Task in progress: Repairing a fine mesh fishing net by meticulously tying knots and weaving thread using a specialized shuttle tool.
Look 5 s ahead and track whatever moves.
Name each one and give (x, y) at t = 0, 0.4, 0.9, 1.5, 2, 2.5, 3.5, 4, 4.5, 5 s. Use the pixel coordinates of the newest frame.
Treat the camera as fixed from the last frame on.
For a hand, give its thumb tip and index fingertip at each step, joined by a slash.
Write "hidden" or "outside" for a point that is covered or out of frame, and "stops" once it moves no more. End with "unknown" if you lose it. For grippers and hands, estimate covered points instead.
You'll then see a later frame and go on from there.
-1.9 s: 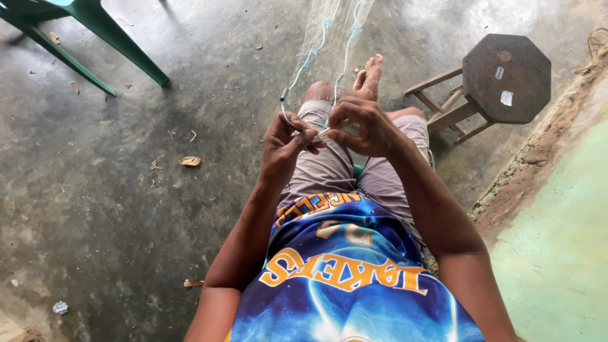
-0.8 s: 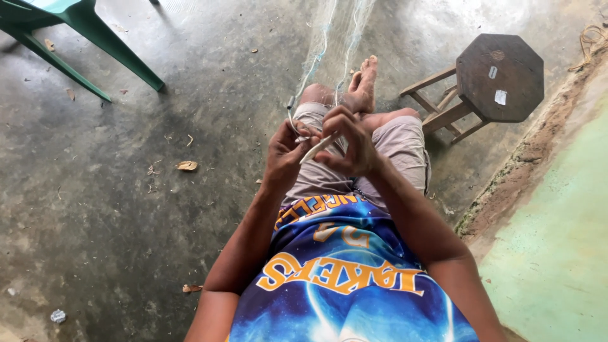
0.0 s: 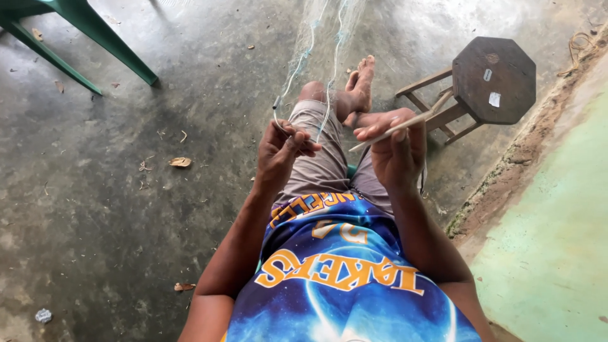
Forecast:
cream netting shuttle: (402, 125) (405, 120) (409, 116) (412, 88) (371, 57) (272, 45) (330, 121) (332, 122) (390, 158) (350, 160)
fine mesh fishing net with white cord: (316, 54) (315, 58) (314, 57) (309, 51) (317, 49) (338, 18) (333, 50) (341, 46) (335, 53) (339, 54)
left hand: (299, 134)/(292, 130) (302, 141)/(287, 132) (304, 142)/(286, 131) (300, 129)/(282, 123) (312, 130)/(295, 128) (310, 124)/(298, 118) (319, 127)/(303, 119) (326, 129)/(312, 121) stops
right hand: (405, 133)/(397, 125) (414, 120)/(405, 114) (422, 113)/(411, 108) (428, 84)/(417, 78) (377, 56)/(369, 51) (273, 45)/(271, 42) (337, 124)/(333, 118) (324, 137)/(337, 106) (404, 165)/(383, 155) (338, 163)/(331, 159)

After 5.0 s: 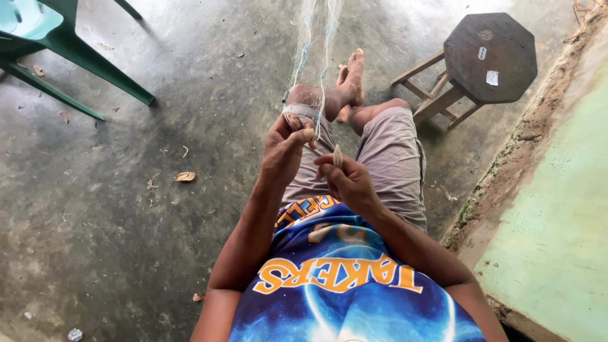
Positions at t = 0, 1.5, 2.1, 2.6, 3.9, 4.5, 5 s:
cream netting shuttle: (338, 161) (344, 127) (343, 129) (345, 129) (362, 149) (365, 155) (365, 157)
fine mesh fishing net with white cord: (313, 57) (311, 60) (312, 59) (311, 59) (299, 54) (301, 66) (299, 67)
left hand: (312, 133)/(297, 126) (314, 141)/(300, 131) (316, 141)/(302, 132) (309, 137)/(297, 129) (281, 131)/(280, 128) (280, 145)/(278, 139) (288, 147)/(279, 141)
right hand: (326, 166)/(319, 162) (341, 107)/(337, 115) (343, 107)/(339, 115) (343, 110)/(338, 117) (340, 149)/(335, 149) (341, 158)/(338, 157) (341, 160)/(339, 160)

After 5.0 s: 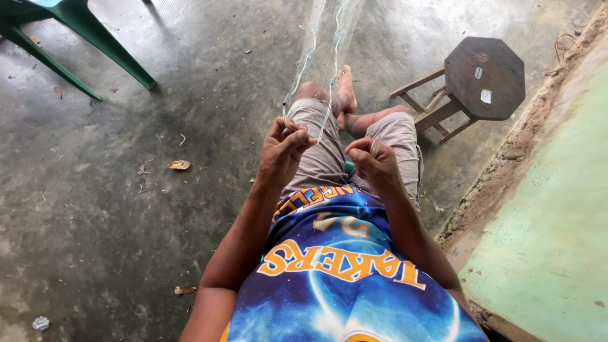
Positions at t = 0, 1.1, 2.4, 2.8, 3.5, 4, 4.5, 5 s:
cream netting shuttle: (374, 149) hidden (336, 122) (310, 131) (313, 155) (380, 154) (369, 164) (345, 115)
fine mesh fishing net with white cord: (322, 57) (331, 60) (319, 52) (320, 51) (317, 44) (311, 43) (312, 41) (315, 53)
left hand: (302, 133)/(293, 127) (305, 142)/(306, 134) (294, 130)/(287, 121) (294, 129)/(288, 123) (295, 127)/(287, 120) (291, 122)/(286, 116) (293, 115)/(288, 111) (296, 122)/(291, 117)
right hand: (351, 151)/(349, 151) (306, 178)/(299, 163) (312, 122)/(320, 117) (307, 125)/(313, 123) (304, 166)/(301, 155) (365, 158)/(362, 154) (372, 178)/(362, 153) (345, 119)/(339, 96)

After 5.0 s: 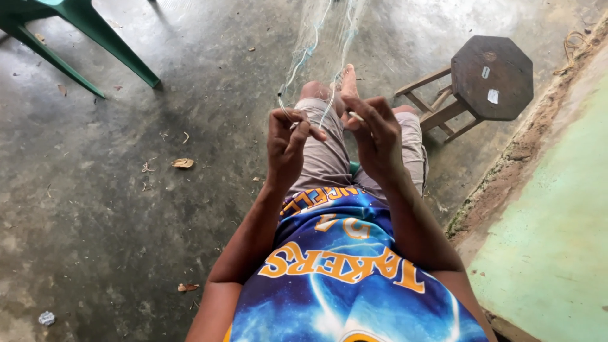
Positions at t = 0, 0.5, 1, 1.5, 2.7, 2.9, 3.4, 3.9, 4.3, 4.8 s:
cream netting shuttle: (352, 116) (328, 117) (328, 118) (372, 120) (331, 129) (329, 132) (338, 138) (391, 151) (392, 124) (359, 132)
fine mesh fishing net with white cord: (322, 52) (321, 55) (326, 48) (322, 48) (341, 56) (339, 53) (343, 48) (335, 56) (334, 59) (327, 60)
left hand: (302, 122)/(297, 117) (302, 124)/(299, 119) (302, 123)/(297, 118) (298, 122)/(294, 118) (320, 125)/(316, 121) (325, 129)/(321, 125) (321, 126)/(316, 121) (322, 125)/(315, 120) (315, 124)/(312, 121) (321, 129)/(310, 128)
right hand: (352, 120)/(346, 96) (329, 127)/(336, 115) (327, 124)/(330, 109) (381, 113)/(365, 110) (335, 132)/(331, 125) (331, 133)/(329, 127) (334, 156)/(332, 144) (418, 148)/(403, 143) (409, 95)/(397, 92) (344, 134)/(344, 131)

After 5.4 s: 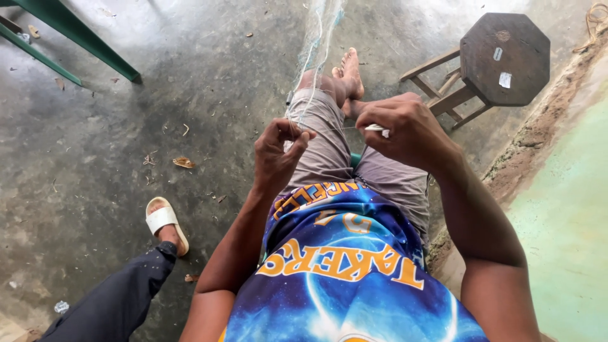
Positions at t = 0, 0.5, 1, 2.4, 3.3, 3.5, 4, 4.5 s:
cream netting shuttle: (376, 129) (393, 129) (387, 134) (326, 103) (335, 188) (336, 165) (336, 118) (329, 120)
fine mesh fishing net with white cord: (314, 52) (321, 49) (316, 39) (338, 23) (329, 33) (332, 31) stops
left hand: (307, 134)/(299, 135) (311, 132)/(302, 136) (275, 123)/(279, 122) (305, 130)/(293, 133) (312, 123)/(297, 123) (320, 127)/(300, 124) (318, 126)/(300, 123) (315, 120)/(295, 120)
right hand: (360, 131)/(356, 127) (371, 115)/(364, 116) (394, 113)/(374, 109) (328, 111)/(330, 105) (333, 193)/(323, 182) (322, 182)/(308, 174) (343, 119)/(339, 117) (331, 121)/(334, 115)

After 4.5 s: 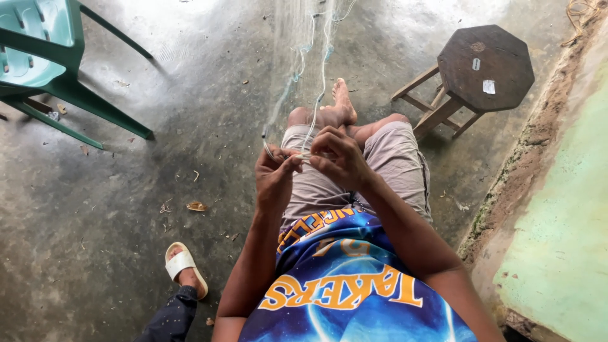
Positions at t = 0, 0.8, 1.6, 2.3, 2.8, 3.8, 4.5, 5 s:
cream netting shuttle: (308, 157) (373, 139) (322, 227) (320, 225) (318, 226) hidden (312, 147) (311, 146)
fine mesh fishing net with white cord: (303, 76) (299, 77) (296, 93) (295, 88) (298, 93) (284, 68) (295, 75) (303, 77)
left hand: (298, 157)/(280, 159) (281, 148)/(281, 152) (268, 170)/(276, 173) (286, 169)/(281, 176) (287, 170)/(281, 178) (295, 153)/(284, 157) (291, 148)/(276, 156) (303, 146)/(291, 154)
right hand: (309, 157)/(311, 151) (389, 139)/(375, 133) (318, 228)/(311, 225) (316, 227)/(308, 224) (315, 228)/(306, 227) (273, 111)/(266, 121) (317, 155)/(317, 143) (313, 155)/(317, 144)

